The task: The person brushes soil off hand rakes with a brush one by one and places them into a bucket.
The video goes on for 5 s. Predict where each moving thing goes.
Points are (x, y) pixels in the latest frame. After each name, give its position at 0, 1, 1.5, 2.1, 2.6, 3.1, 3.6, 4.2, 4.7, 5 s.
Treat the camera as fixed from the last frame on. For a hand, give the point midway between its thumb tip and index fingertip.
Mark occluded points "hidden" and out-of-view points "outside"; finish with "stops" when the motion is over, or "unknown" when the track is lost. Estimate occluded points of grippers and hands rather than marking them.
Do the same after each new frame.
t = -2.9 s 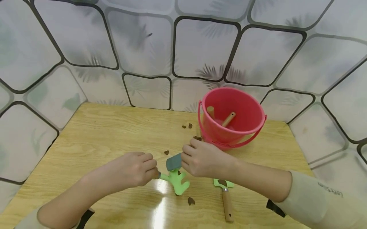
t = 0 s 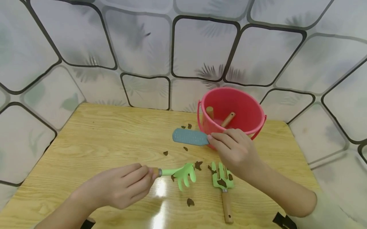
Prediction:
green hand rake with wooden handle: (165, 172) (165, 175) (167, 176) (163, 183) (165, 177) (162, 183) (160, 180) (159, 173) stops
blue-gray scrub brush: (201, 139) (197, 165) (194, 167) (209, 153) (193, 164) (190, 164) (193, 152) (194, 147) (190, 152) (186, 152)
right hand: (208, 139) (202, 161) (200, 160) (213, 149) (197, 157) (191, 154) (197, 142) (200, 140) (195, 147) (194, 147)

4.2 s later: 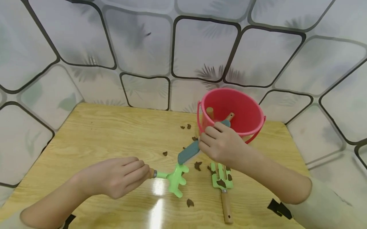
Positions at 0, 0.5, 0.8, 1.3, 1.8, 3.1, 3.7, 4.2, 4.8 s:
green hand rake with wooden handle: (161, 175) (162, 175) (163, 175) (162, 174) (165, 174) (172, 174) (174, 174) (174, 173) (162, 165)
blue-gray scrub brush: (196, 148) (191, 153) (187, 153) (189, 146) (183, 157) (184, 171) (180, 166) (190, 151) (210, 140)
left hand: (149, 174) (152, 172) (153, 172) (151, 170) (155, 170) (157, 170) (160, 172) (166, 169) (155, 171)
right hand: (201, 141) (197, 148) (195, 148) (195, 140) (192, 153) (195, 182) (194, 179) (198, 159) (220, 150)

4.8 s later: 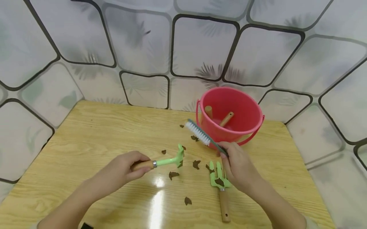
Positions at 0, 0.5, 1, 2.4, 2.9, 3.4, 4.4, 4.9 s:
green hand rake with wooden handle: (160, 163) (162, 158) (168, 168) (176, 173) (174, 170) (172, 161) (172, 175) (167, 172)
blue-gray scrub brush: (208, 138) (215, 145) (214, 141) (189, 142) (206, 131) (210, 150) (202, 141) (210, 147)
left hand: (152, 168) (156, 166) (165, 177) (173, 186) (174, 183) (176, 174) (172, 190) (167, 181)
right hand: (218, 148) (224, 147) (225, 145) (196, 142) (216, 134) (222, 151) (209, 141) (222, 148)

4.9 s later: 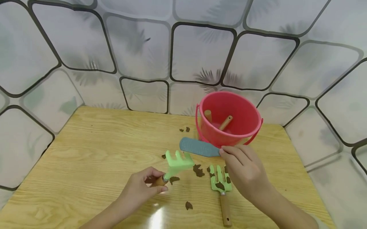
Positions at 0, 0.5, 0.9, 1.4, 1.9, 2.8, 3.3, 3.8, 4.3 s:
green hand rake with wooden handle: (168, 176) (164, 177) (161, 165) (161, 156) (163, 159) (162, 159) (159, 163) (160, 158) (162, 170)
blue-gray scrub brush: (210, 150) (218, 160) (213, 160) (198, 153) (194, 157) (197, 162) (202, 141) (198, 168) (196, 151)
left hand: (168, 184) (155, 171) (152, 164) (153, 156) (155, 160) (155, 161) (153, 165) (154, 160) (156, 168)
right hand: (221, 151) (227, 159) (226, 165) (210, 161) (202, 165) (203, 173) (211, 150) (207, 176) (204, 157)

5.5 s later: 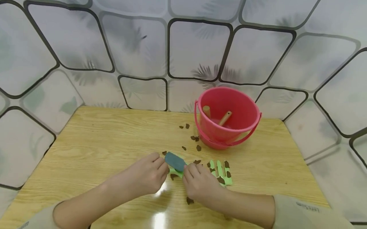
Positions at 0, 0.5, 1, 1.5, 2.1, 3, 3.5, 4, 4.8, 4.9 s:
green hand rake with wooden handle: (171, 170) (171, 177) (162, 180) (167, 181) (174, 191) (163, 180) (167, 180) (188, 144) (211, 106) (216, 109)
blue-gray scrub brush: (182, 165) (179, 168) (207, 153) (185, 171) (177, 179) (206, 143) (214, 144) (234, 147) (257, 164) (259, 163)
left hand: (161, 167) (166, 174) (154, 174) (157, 176) (165, 185) (148, 192) (152, 187) unknown
right hand: (188, 170) (189, 172) (214, 156) (195, 173) (189, 187) (215, 147) (221, 146) (243, 153) (272, 164) (275, 165)

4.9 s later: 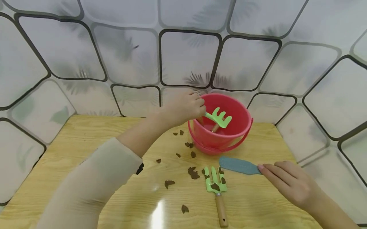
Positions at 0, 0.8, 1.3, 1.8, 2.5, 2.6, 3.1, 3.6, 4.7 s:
green hand rake with wooden handle: (208, 115) (221, 133) stops
blue-gray scrub brush: (249, 168) (250, 177) (244, 179) (247, 172) (260, 158) (260, 158) (261, 162) (255, 162) (252, 165)
green hand fork with wooden handle: (218, 196) (218, 196) (218, 196) (218, 196) (218, 196) (218, 196) (218, 191) (218, 193) (210, 193)
left hand: (199, 112) (213, 129) (218, 131) (216, 151) (216, 187) (218, 189) (224, 214) (219, 214) (203, 198)
right hand: (264, 169) (264, 178) (258, 177) (260, 171) (273, 158) (273, 158) (273, 162) (269, 162) (264, 165)

